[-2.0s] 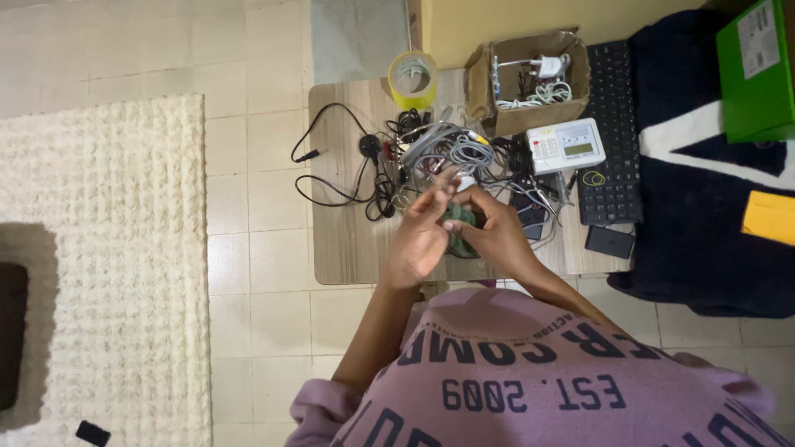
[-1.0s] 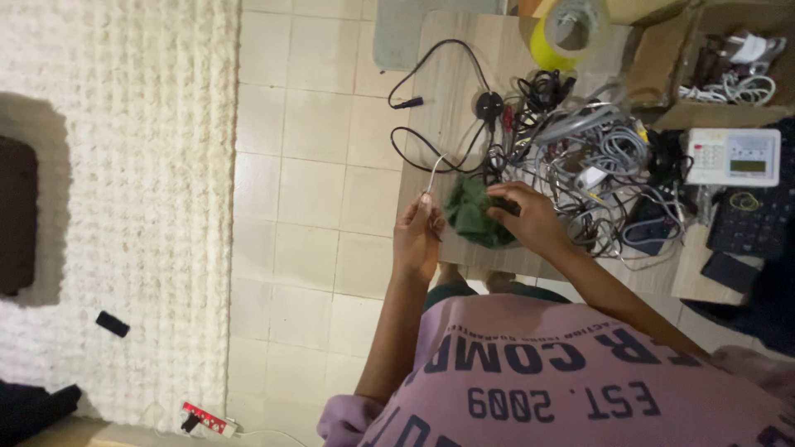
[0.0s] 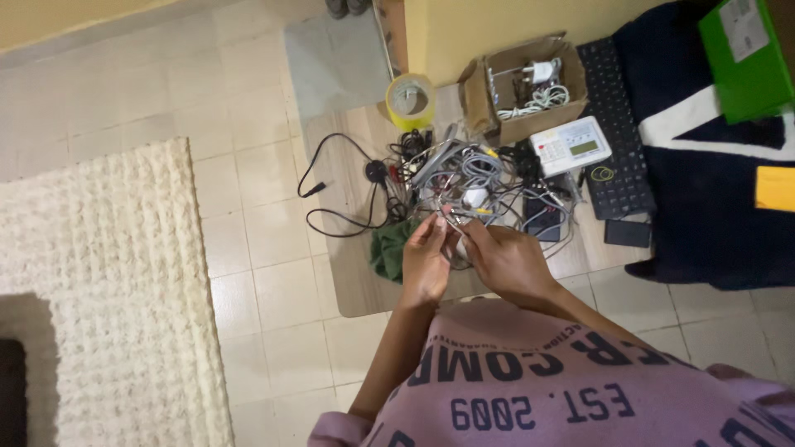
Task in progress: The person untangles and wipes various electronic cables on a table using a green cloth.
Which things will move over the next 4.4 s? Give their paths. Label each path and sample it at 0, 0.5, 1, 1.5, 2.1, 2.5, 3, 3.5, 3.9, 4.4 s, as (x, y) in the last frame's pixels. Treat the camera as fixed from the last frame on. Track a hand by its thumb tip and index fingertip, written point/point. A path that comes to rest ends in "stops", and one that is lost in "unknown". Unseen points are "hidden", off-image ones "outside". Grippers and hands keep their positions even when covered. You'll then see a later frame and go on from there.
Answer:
short white cable: (451, 223) (514, 234) (530, 175) (507, 82) hidden hidden hidden hidden hidden hidden
left hand: (439, 220)/(447, 209) (500, 222)/(511, 215) (491, 210)/(490, 194) (481, 243)/(488, 239) (466, 222)/(475, 219) (464, 221)/(471, 217) (473, 227)/(480, 225) (492, 229)/(500, 231) (496, 237)/(507, 251) (496, 253)/(503, 249)
right hand: (467, 240)/(472, 233) (509, 250)/(510, 220) (530, 190)/(530, 175) (502, 89)/(515, 83) (511, 97)/(515, 85) (517, 94)/(520, 90) (514, 91)/(511, 89) (589, 166)/(582, 174) (604, 199)/(592, 212) (566, 221)/(555, 218)

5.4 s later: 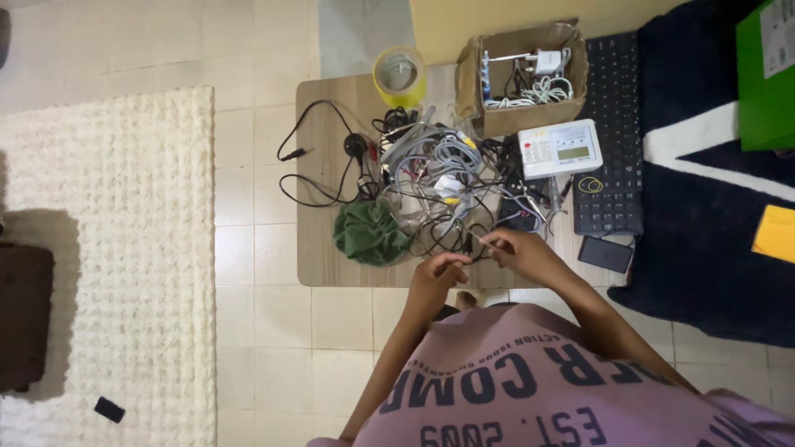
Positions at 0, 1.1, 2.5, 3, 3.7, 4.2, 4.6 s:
flat black device with thin silvery cable: (482, 246) (473, 228) (447, 175) (439, 164) (572, 195) (588, 191) (563, 204)
tangled bunch of grey cables: (435, 168) (411, 191) (418, 269) (418, 269) (451, 200) (460, 182) (472, 181)
left hand: (458, 266)/(467, 262) (436, 246)/(433, 211) (412, 139)/(425, 142) (400, 156)/(426, 141) (436, 201)/(442, 176) (420, 187)/(429, 167) (543, 236)/(552, 185)
right hand: (491, 256)/(482, 240) (530, 224)/(520, 220) (515, 172)/(515, 159) (464, 176)/(459, 179) (673, 68)/(643, 91) outside (753, 106)/(713, 158)

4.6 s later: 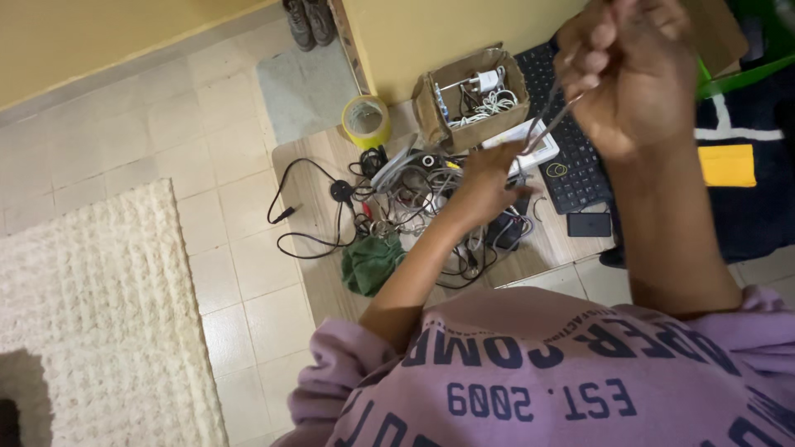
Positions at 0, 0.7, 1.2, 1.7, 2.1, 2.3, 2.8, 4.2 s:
green cloth: (370, 263) (370, 263) (370, 263) (370, 263) (370, 263) (370, 263) (370, 263) (380, 236)
flat black device with thin silvery cable: (537, 137) (461, 185) (461, 137) (450, 196) (422, 276) (403, 288) (335, 337) (378, 368)
left hand: (526, 186)/(521, 138) (438, 70)/(458, 99) (384, 47)/(412, 80) (366, 135)/(402, 152) (361, 263)/(384, 251) (379, 291)/(382, 268) (301, 327)/(310, 314) (361, 346)/(371, 335)
right hand: outside/(632, 39) (478, 197)/(471, 196) (487, 197)/(478, 202) (460, 233)/(445, 210) (432, 270)/(433, 279) (411, 290)/(420, 289) (367, 341)/(363, 346) (436, 249)/(413, 238)

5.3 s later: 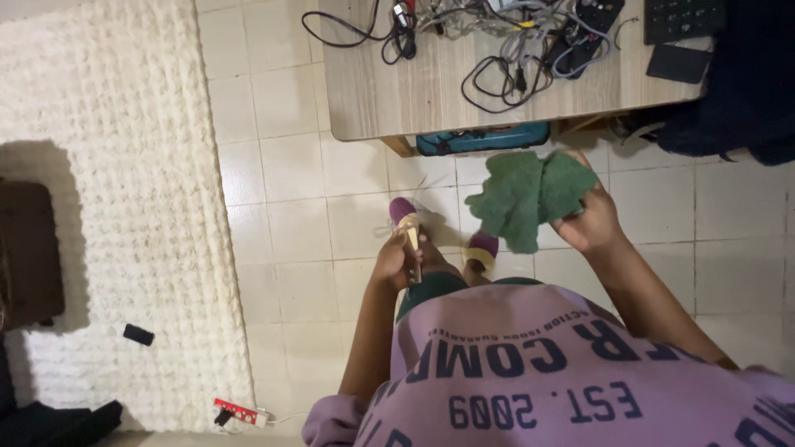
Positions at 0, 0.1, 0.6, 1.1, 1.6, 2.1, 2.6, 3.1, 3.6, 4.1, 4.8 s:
green cloth: (528, 196) (537, 191) (516, 217) (548, 202) (593, 218) (542, 219) (536, 224) (515, 229) (520, 240) (522, 236) (542, 260)
flat black device with thin silvery cable: (414, 251) (423, 245) (491, 213) (537, 238) (533, 213) (504, 186) (494, 171) (493, 181) (514, 189) (508, 197) (489, 212)
left hand: (401, 231)/(415, 225) (407, 220)/(421, 214) (486, 173)/(508, 159) (516, 178)/(541, 161) (512, 168)/(547, 144) (485, 162)/(504, 132) (468, 143)/(504, 119) (476, 163)/(527, 155) (497, 172)/(538, 155) (492, 169)/(533, 155) (478, 176)/(502, 163)
right hand: (569, 170)/(560, 164) (582, 163)/(569, 155) (509, 239)/(504, 214) (537, 218)/(543, 196) (611, 200)/(632, 165) (525, 251)/(522, 232) (526, 250)/(521, 229) (505, 247)/(497, 234) (511, 253)/(505, 245) (509, 264)/(502, 250) (528, 265)/(521, 255)

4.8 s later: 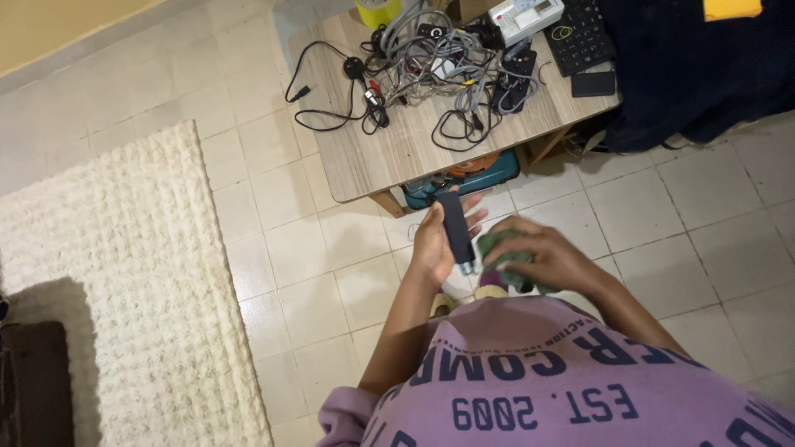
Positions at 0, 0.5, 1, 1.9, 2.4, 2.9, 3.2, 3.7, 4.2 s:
green cloth: (507, 257) (488, 215) (538, 206) (483, 214) (528, 203) (500, 201) (501, 209) (520, 210) (526, 208)
flat black device with thin silvery cable: (456, 230) (467, 232) (405, 233) (436, 238) (383, 217) (468, 219) (470, 219) (379, 222) (417, 226)
left hand: (436, 199)/(457, 186) (490, 222)/(477, 247) (398, 193)/(424, 210) (457, 208)/(459, 217) (399, 207)/(402, 204) (507, 224)/(482, 210) (484, 193)/(483, 183) (327, 187)/(342, 197) (424, 205)/(434, 202)
right hand: (499, 267)/(490, 259) (493, 247)/(474, 189) (532, 217)/(527, 197) (477, 228)/(468, 195) (522, 212)/(511, 191) (496, 222)/(493, 184) (497, 223)/(490, 189) (520, 221)/(510, 194) (522, 217)/(510, 191)

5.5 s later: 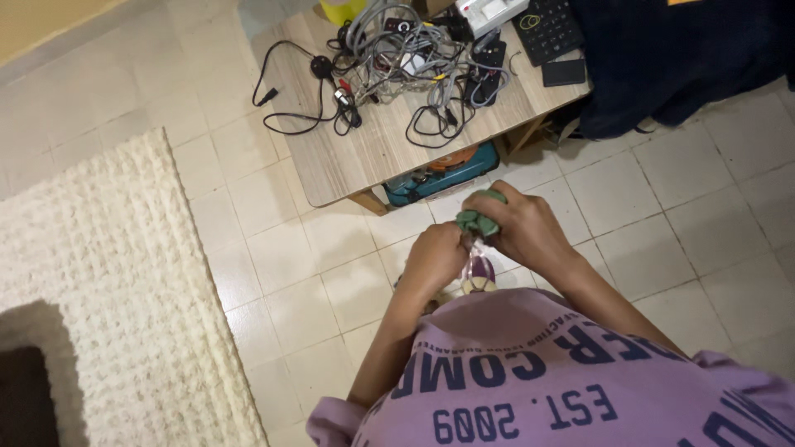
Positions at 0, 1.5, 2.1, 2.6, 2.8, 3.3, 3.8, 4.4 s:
green cloth: (479, 219) (535, 185) (511, 227) (503, 222) (502, 223) (511, 225) (528, 199) (577, 166)
flat black device with thin silvery cable: (462, 248) (415, 260) (443, 222) (462, 241) (461, 233) (452, 240) (451, 245) (461, 249)
left hand: (470, 237)/(465, 243) (426, 216)/(434, 230) (452, 208)/(434, 164) (477, 221)/(475, 208) (483, 224)/(471, 212) (476, 234)/(475, 236) (470, 240)/(478, 233) (484, 253)/(492, 240)
right hand: (475, 219)/(468, 201) (525, 193)/(522, 171) (496, 228)/(494, 195) (490, 215)/(499, 174) (491, 227)/(491, 189) (504, 249)/(492, 203) (515, 213)/(517, 167) (615, 136)/(585, 133)

